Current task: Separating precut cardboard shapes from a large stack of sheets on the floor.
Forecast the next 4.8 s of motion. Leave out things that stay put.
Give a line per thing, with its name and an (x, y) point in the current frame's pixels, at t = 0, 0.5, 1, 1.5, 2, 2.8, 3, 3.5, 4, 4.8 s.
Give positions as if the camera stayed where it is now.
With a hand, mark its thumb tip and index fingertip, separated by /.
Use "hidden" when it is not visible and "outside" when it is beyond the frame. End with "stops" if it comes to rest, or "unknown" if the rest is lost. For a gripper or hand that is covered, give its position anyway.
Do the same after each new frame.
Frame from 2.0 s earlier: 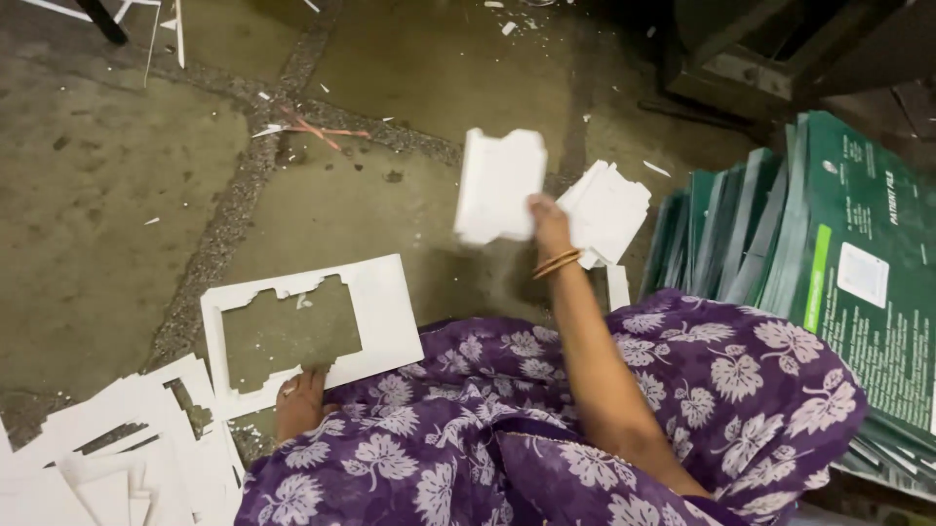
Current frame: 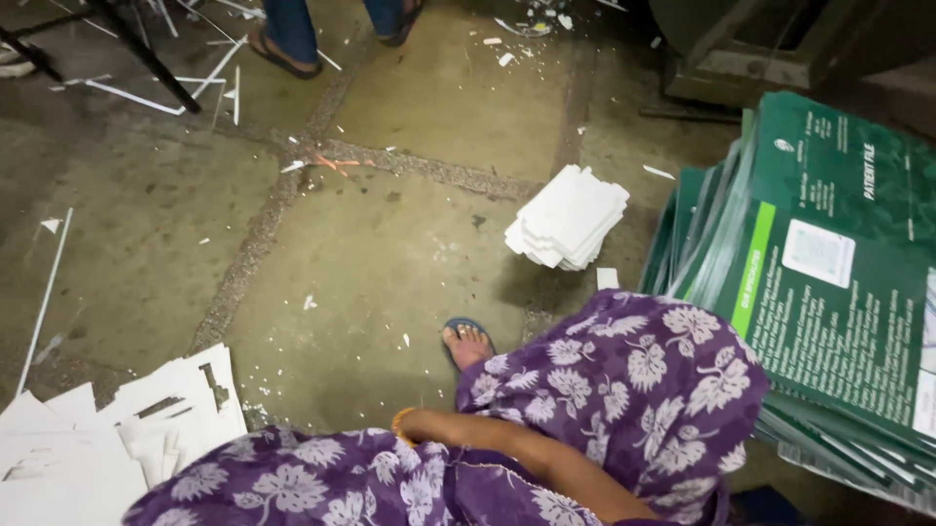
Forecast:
right hand: (386, 353)/(404, 324) (441, 340)/(452, 315) (480, 243)/(490, 224) (598, 171)/(621, 159) (588, 166)/(612, 191) (532, 174)/(551, 167) (468, 193)/(481, 181) (310, 182)/(312, 203) outside (309, 101)/(292, 87)

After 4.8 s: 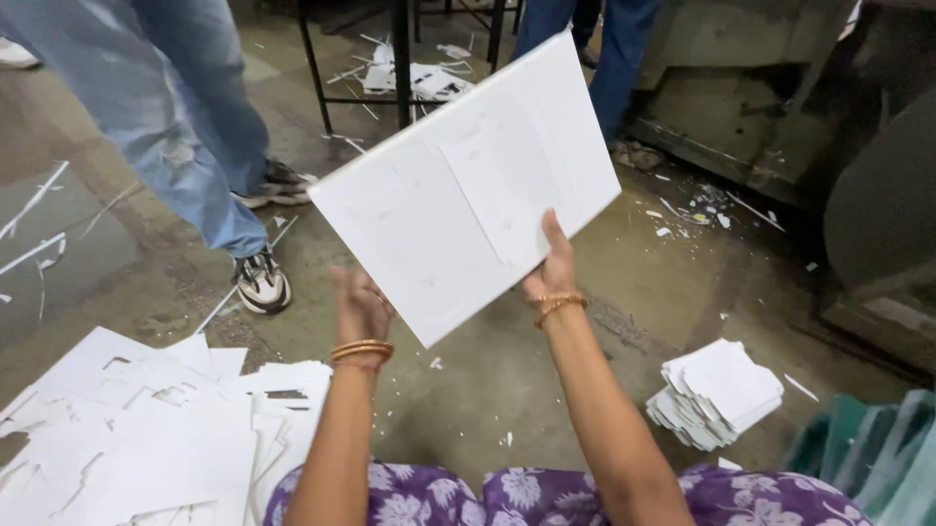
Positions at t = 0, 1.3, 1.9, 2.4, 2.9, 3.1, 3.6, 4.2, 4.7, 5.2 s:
stack of white precut sheets: (465, 187) (480, 339) (474, 328) (459, 337) (463, 329) (465, 331) (467, 350) (472, 387) (468, 366) (464, 407)
left hand: (354, 269)/(393, 259) (413, 374)/(405, 360) (399, 374)/(385, 361) (393, 375)/(378, 365) (388, 373)/(362, 345) (390, 374)/(364, 342) (395, 384)/(373, 374) (401, 408)/(377, 413) (407, 410)/(379, 402) (417, 386)/(404, 392)
right hand: (549, 212)/(527, 201) (542, 346)/(569, 319) (533, 347)/(536, 318) (526, 361)/(526, 337) (531, 358)/(532, 325) (534, 358)/(540, 324) (527, 361)/(531, 344) (523, 393)/(536, 388) (526, 397)/(539, 380) (526, 400)/(541, 383)

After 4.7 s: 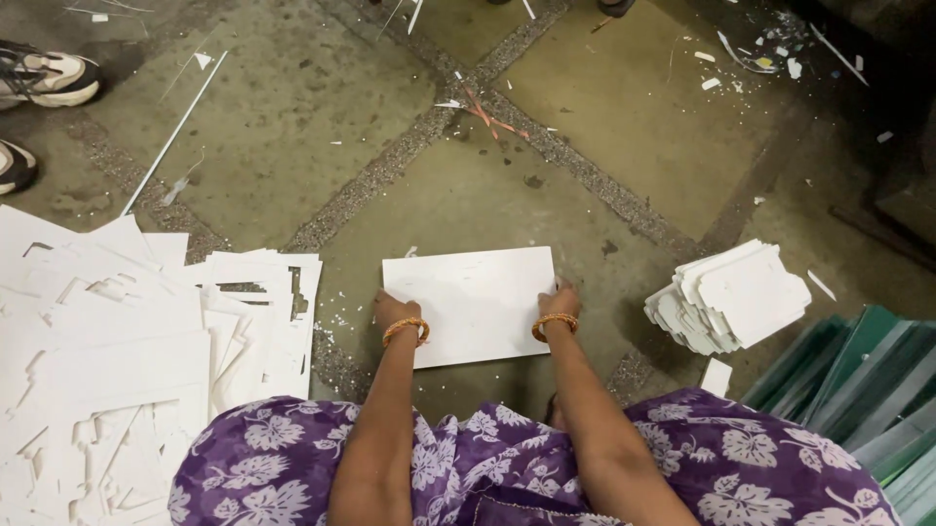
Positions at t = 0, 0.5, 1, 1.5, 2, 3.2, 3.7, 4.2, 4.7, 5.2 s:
stack of white precut sheets: (471, 305) (471, 326) stops
thin bunch of white precut sheets: hidden (472, 303) (510, 302) (519, 304) (507, 317) (490, 321) (490, 315) (495, 306) (483, 306) (486, 298)
white die-cut cardboard shapes: hidden hidden hidden hidden hidden (469, 313) (465, 310) (471, 285) (468, 265) (518, 227)
left hand: (410, 302)/(380, 292) (418, 284)/(405, 288) (464, 280)/(457, 261) (483, 291)/(468, 275) (499, 307)/(492, 288) (469, 296)/(462, 279) (444, 247)/(450, 269) (427, 263)/(425, 276) (406, 273)/(413, 298) (426, 279)/(399, 283)
right hand: (542, 295)/(559, 277) (541, 297)/(560, 279) (487, 246)/(493, 236) (473, 249)/(489, 253) (490, 221)/(508, 245) (488, 219)/(500, 232) (481, 307)/(484, 275) (490, 277)/(495, 251) (503, 259)/(503, 244) (562, 214)/(559, 209)

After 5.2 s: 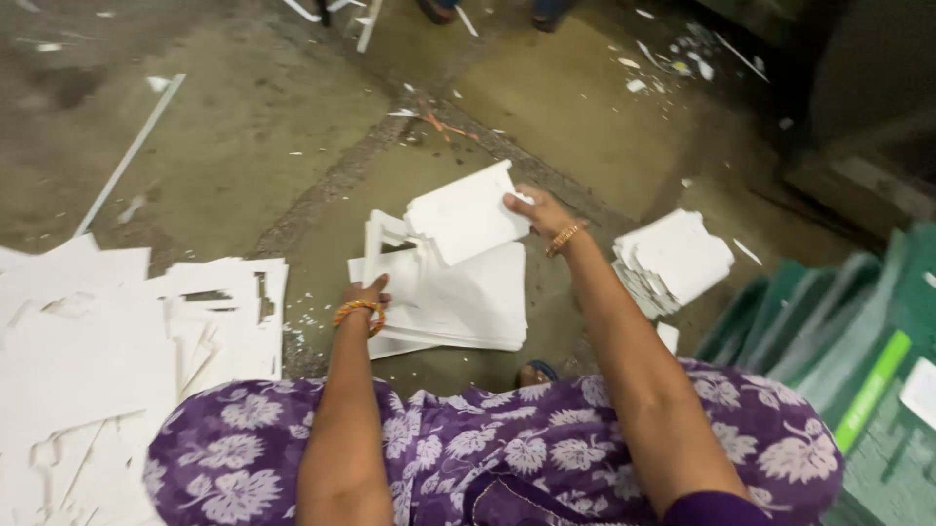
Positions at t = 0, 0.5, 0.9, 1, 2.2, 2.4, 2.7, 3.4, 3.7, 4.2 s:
thin bunch of white precut sheets: (446, 292) (452, 287) (440, 294) (440, 298) (450, 285) (439, 253) (418, 253) (414, 244) (411, 255) (401, 234)
white die-cut cardboard shapes: (468, 212) (690, 209) (695, 247) (683, 251) stops
left hand: (387, 276)/(360, 285) (386, 296)/(362, 296) (423, 306)/(395, 290) (429, 311)/(398, 291) (469, 266)/(447, 266) (454, 244)/(437, 240) (424, 256)/(404, 243) (427, 256)/(387, 241) (413, 248)/(395, 248) (433, 241)/(427, 224)
right hand: (506, 198)/(504, 196) (714, 182)/(726, 171) (745, 249)/(769, 220) (744, 249)/(775, 212) (523, 280)/(526, 281) (526, 244)/(529, 238) (508, 248)/(507, 229) (482, 244)/(507, 207) (494, 225)/(497, 220) (486, 199)/(492, 179)

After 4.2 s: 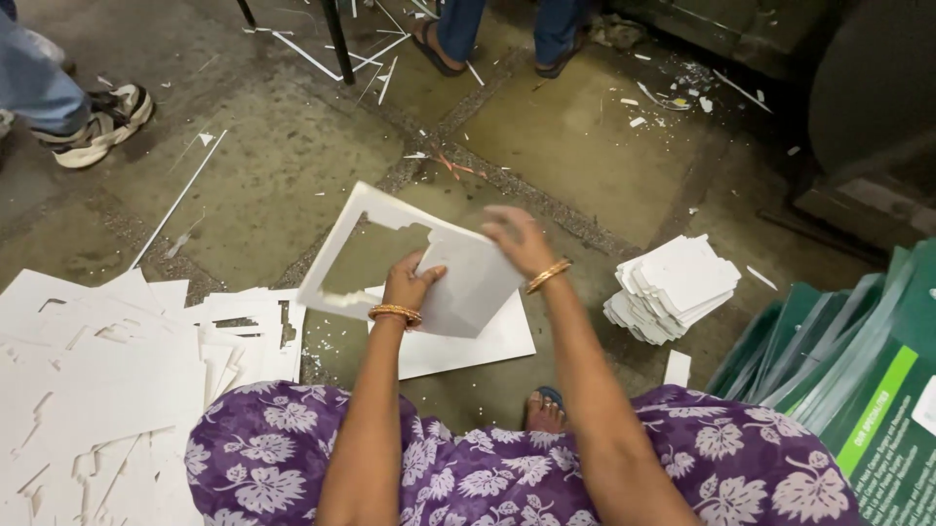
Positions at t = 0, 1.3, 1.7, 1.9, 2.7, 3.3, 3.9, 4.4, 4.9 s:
thin bunch of white precut sheets: (414, 263) (405, 284) (408, 283) (413, 271) (416, 261) (408, 295) (429, 310) (418, 315) (403, 346)
white die-cut cardboard shapes: hidden (453, 314) (454, 313) (460, 308) (464, 298) (443, 294) (440, 297) (402, 236) (390, 246)
left hand: (442, 269)/(437, 254) (443, 295)/(442, 279) (446, 297)/(445, 274) (452, 295)/(458, 273) (441, 280)/(441, 256) (436, 278)/(431, 260) (431, 281)/(437, 266) (381, 235)/(378, 216) (380, 233)/(373, 230)
right hand: (490, 228)/(496, 211) (462, 242)/(462, 257) (454, 244)/(454, 255) (455, 240)/(458, 253) (473, 240)/(477, 258) (494, 213)/(515, 251) (496, 203)/(506, 241) (485, 225)/(491, 241) (470, 224)/(443, 233)

